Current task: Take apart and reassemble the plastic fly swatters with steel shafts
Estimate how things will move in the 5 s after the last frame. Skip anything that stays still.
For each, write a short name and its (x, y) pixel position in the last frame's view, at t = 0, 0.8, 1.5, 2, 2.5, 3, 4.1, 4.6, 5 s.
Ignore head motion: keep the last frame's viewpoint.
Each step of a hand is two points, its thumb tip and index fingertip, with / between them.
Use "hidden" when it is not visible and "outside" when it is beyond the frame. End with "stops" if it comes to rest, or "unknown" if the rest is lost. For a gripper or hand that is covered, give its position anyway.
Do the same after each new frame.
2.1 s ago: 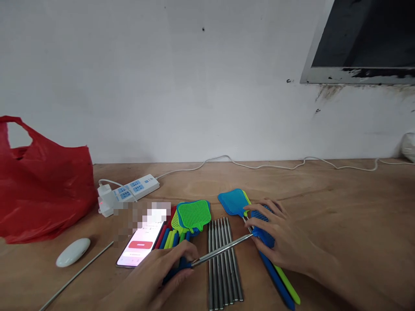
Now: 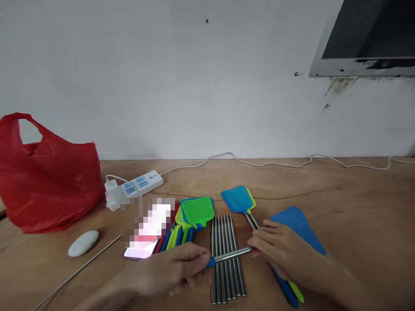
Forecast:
blue swatter head: (295, 228) (280, 196) (221, 225) (212, 236) (213, 247) (224, 258) (201, 207) (198, 211) (199, 213)
blue handle grip: (207, 263) (188, 252) stops
steel shaft: (235, 253) (268, 263) (269, 251) (252, 238) (267, 239) (266, 246) (274, 238) (274, 240) (273, 242)
left hand: (213, 258)/(206, 288) (186, 229)/(170, 245) (196, 229)/(204, 207) (202, 223)/(196, 235) (201, 240)/(200, 248) (206, 223)/(204, 242) (194, 203)/(193, 191) (183, 209)/(191, 208) (184, 211)/(193, 211)
right hand: (257, 244)/(256, 255) (277, 234)/(265, 228) (250, 236)/(247, 253) (253, 237)/(245, 241) (247, 240)/(243, 242) (241, 250)/(257, 264) (256, 201)/(251, 209) (253, 205)/(254, 214) (251, 209)/(252, 217)

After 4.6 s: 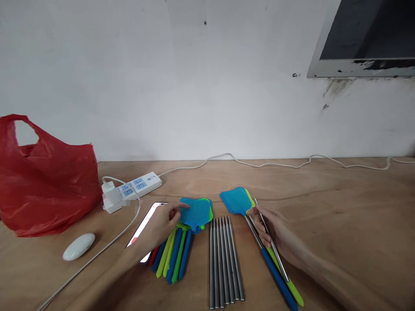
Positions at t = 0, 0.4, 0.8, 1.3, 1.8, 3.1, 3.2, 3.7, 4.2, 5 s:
steel shaft: (272, 242) (269, 245) (275, 245) (255, 249) (249, 262) (242, 262) (245, 265) stops
lime green swatter head: (250, 198) (250, 198) (250, 198) (250, 198) (250, 198) (250, 198) (250, 198) (250, 198) (252, 197) (240, 192)
steel shaft: (254, 223) (254, 223) (254, 223) (254, 223) (254, 223) (254, 223) (254, 223) (254, 223) (263, 225) (254, 228)
left hand: (181, 211)/(189, 209) (182, 212)/(191, 212) (184, 209)/(189, 208) (193, 233)/(201, 236) (203, 260)/(202, 266) (210, 271)/(213, 270) (210, 271)/(213, 270) (209, 266)/(213, 269) (209, 266)/(212, 269) (209, 267)/(215, 266)
right hand: (252, 206)/(252, 215) (250, 209)/(251, 218) (258, 202)/(253, 218) (245, 221)/(247, 201) (243, 234)/(238, 234) (247, 252)/(249, 257) (246, 250)/(249, 256) (257, 223)/(255, 218) (265, 224)/(261, 215) (250, 220)/(250, 219)

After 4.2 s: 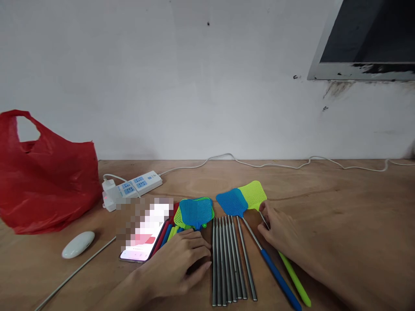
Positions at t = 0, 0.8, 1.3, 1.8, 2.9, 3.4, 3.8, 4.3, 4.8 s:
lime green swatter head: (253, 195) (241, 190) (237, 195) (225, 207) (215, 222) (215, 220) (216, 223) (217, 222) (214, 220)
lime green handle grip: (295, 279) (288, 278) hidden hidden hidden (295, 252) (284, 248) (293, 250) hidden
steel shaft: (265, 222) (258, 223) (267, 230) hidden hidden (249, 234) (244, 234) (255, 235) hidden
left hand: (209, 265)/(213, 268) (210, 265)/(216, 265) (209, 262)/(213, 264) (196, 225)/(201, 208) (202, 222)/(199, 232) (207, 229)/(196, 233) (207, 232)/(195, 238) (198, 229)/(195, 234) (198, 225)/(191, 232)
right hand: (265, 224)/(261, 215) (251, 219)/(250, 218) (250, 211)/(250, 215) (248, 224)/(251, 236) (242, 240)/(243, 244) (245, 234)/(243, 236) (244, 233)/(244, 239) (243, 237)/(245, 240) (247, 235)/(243, 238)

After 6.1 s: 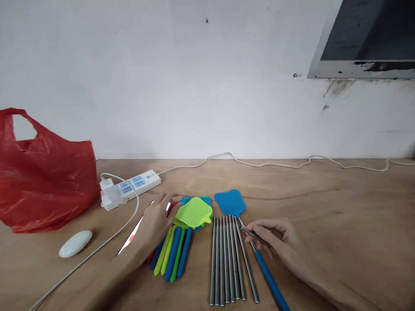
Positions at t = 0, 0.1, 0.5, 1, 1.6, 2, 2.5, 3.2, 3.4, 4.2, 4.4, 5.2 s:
lime green swatter head: (195, 212) (197, 211) (201, 205) (201, 208) stops
lime green handle grip: hidden hidden hidden hidden hidden hidden (261, 272) (243, 258) (232, 248) (212, 245) (212, 238) (204, 243)
steel shaft: (255, 236) (255, 236) (255, 235) (255, 237) (257, 238) (252, 222) (267, 215) (261, 215) (258, 214) (247, 220) (246, 219) (230, 236)
left hand: (179, 201)/(180, 197) (181, 203)/(184, 199) (198, 232)/(207, 217) (196, 229)/(202, 221) (196, 229)/(202, 219) (196, 229)/(202, 218) (194, 225)/(203, 222) (191, 222)/(201, 230) (190, 222)/(202, 227) (191, 225)/(200, 234) (203, 236)/(209, 235) (207, 246)/(207, 251)
right hand: (251, 225)/(243, 231) (251, 225)/(244, 233) (252, 225)/(244, 231) (255, 228)/(246, 231) (254, 230)/(248, 234) (254, 221)/(250, 224) (268, 201)/(263, 204) (267, 203)/(261, 206) (264, 204)/(260, 208) (256, 210)/(252, 214) (256, 211)/(251, 213) (237, 238)/(231, 234)

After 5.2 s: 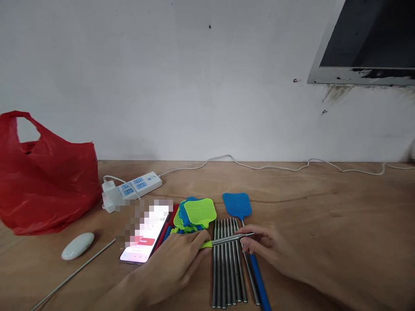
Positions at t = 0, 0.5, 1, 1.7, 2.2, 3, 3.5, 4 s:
lime green handle grip: (206, 245) hidden hidden (184, 262) (176, 276) (169, 273) (175, 255) (202, 251)
steel shaft: (232, 238) (231, 250) (233, 247) (236, 249) (237, 267) (235, 265) (239, 246) (241, 243)
left hand: (210, 248)/(209, 253) (221, 257)/(215, 266) (217, 259)/(211, 273) (194, 265)/(192, 266) (185, 281)/(180, 286) (178, 278)/(179, 272) (183, 260)/(182, 264) (214, 252)/(211, 261)
right hand: (239, 241)/(233, 237) (241, 246)/(240, 243) (248, 246)/(245, 241) (271, 246)/(264, 238) (278, 264)/(270, 265) (283, 262)/(275, 263) (287, 241)/(280, 243) (257, 242)/(247, 248)

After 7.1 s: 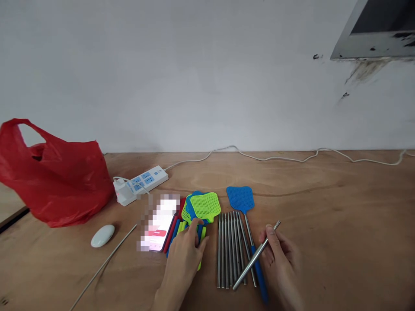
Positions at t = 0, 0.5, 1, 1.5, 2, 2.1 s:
steel shaft: (257, 254) (247, 243) (243, 244) (230, 239) (214, 237) (214, 242)
left hand: (202, 236)/(201, 226) (229, 255)/(231, 263) (222, 257)/(224, 269) (219, 255)/(216, 268) (207, 251)/(203, 260) (209, 251)/(204, 260)
right hand: (266, 228)/(259, 241) (258, 227)/(257, 234) (261, 229)/(258, 236) (259, 223)/(250, 218) (252, 227)/(247, 227) (250, 229)/(247, 229)

